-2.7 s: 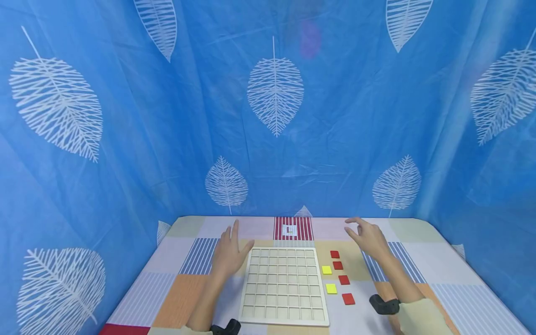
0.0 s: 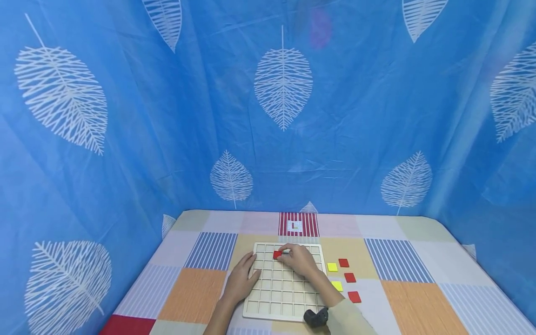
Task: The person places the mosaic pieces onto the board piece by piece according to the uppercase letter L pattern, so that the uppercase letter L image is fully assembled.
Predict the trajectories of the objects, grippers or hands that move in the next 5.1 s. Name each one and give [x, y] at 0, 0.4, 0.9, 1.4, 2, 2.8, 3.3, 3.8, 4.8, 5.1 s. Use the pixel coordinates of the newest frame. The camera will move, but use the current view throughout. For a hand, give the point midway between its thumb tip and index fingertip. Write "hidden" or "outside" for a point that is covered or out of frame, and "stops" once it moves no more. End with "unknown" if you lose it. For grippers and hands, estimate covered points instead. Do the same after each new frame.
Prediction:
red square tile: [343, 262] [343, 262] [343, 262] [343, 262] [343, 262] [338, 255] [316, 243] [292, 248] [278, 264] [277, 264]
right hand: [279, 255] [280, 256] [286, 253] [321, 247] [345, 260] [342, 258] [319, 246] [295, 251] [280, 265] [280, 265]

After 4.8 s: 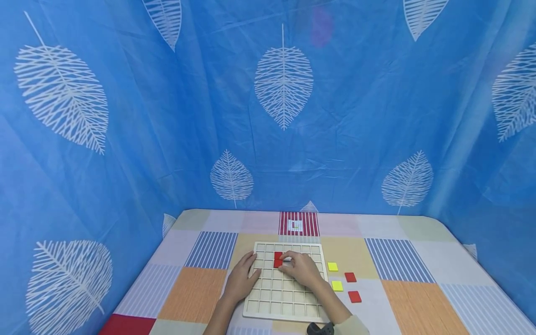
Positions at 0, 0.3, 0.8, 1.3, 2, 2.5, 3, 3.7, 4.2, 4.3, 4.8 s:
red square tile: [350, 276] [350, 276] [350, 276] [350, 276] [350, 276] [350, 276] [349, 266] [308, 256] [283, 265] [281, 267] [278, 273]
right hand: [280, 265] [280, 264] [294, 262] [330, 252] [354, 276] [352, 277] [351, 267] [310, 258] [284, 268] [281, 270] [278, 275]

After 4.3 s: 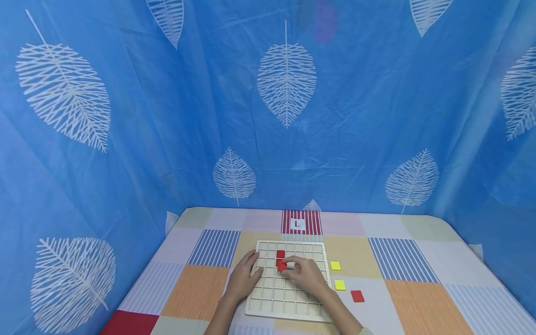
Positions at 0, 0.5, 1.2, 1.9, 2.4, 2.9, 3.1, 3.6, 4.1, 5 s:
red square tile: [358, 296] [358, 296] [358, 296] [358, 296] [358, 296] [357, 294] [356, 289] [339, 277] [310, 272] [279, 280]
right hand: [283, 269] [280, 274] [290, 274] [345, 274] [355, 294] [357, 296] [355, 292] [339, 280] [310, 274] [277, 283]

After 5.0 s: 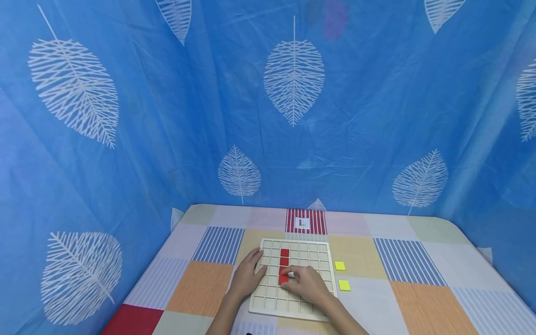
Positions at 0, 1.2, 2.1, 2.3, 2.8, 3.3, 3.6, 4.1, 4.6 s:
yellow square tile: [340, 265] [340, 265] [340, 266] [339, 266] [331, 258] [299, 274] [295, 281] stops
right hand: [281, 281] [297, 270] [343, 266] [343, 267] [335, 261] [303, 276] [297, 283] [296, 284] [312, 276]

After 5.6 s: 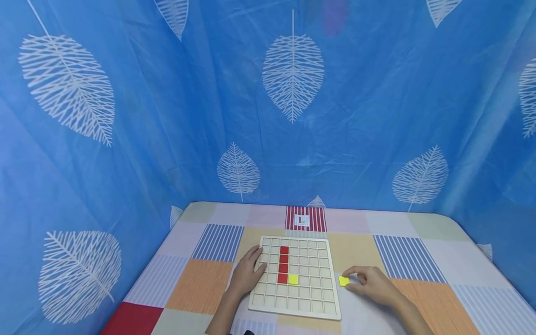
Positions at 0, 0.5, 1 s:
yellow square tile: [343, 281] [335, 274] hidden
right hand: [346, 283] [336, 276] unknown

